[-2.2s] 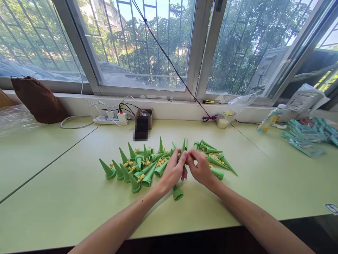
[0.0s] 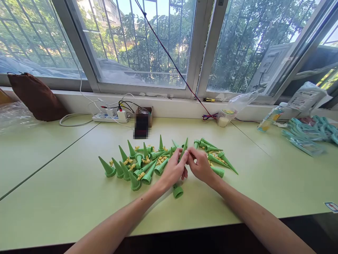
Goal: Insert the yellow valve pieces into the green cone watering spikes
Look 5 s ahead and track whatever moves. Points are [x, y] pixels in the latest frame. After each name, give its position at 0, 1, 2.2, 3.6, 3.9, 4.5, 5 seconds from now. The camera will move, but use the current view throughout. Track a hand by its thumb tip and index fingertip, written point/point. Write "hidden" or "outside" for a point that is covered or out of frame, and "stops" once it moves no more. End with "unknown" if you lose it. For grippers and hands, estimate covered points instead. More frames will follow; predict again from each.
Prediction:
left hand: [189, 152]/[188, 155] [189, 152]/[188, 156] [188, 153]/[188, 157] [192, 158]/[193, 151] [190, 155]/[192, 153] [186, 150]/[185, 150] [188, 152]/[186, 150]

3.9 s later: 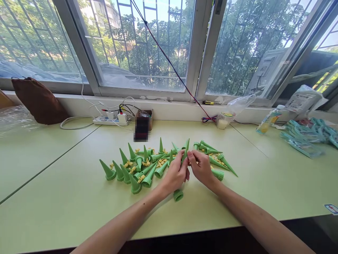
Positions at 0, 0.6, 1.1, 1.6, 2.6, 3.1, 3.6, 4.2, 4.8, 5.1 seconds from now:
left hand: [190, 158]/[192, 155] [186, 153]/[185, 153] [188, 154]/[186, 152] [188, 155]/[188, 153] stops
right hand: [189, 153]/[192, 164] [186, 155]/[185, 159] [186, 155]/[187, 159] [187, 154]/[187, 161] [188, 153]/[188, 162] stops

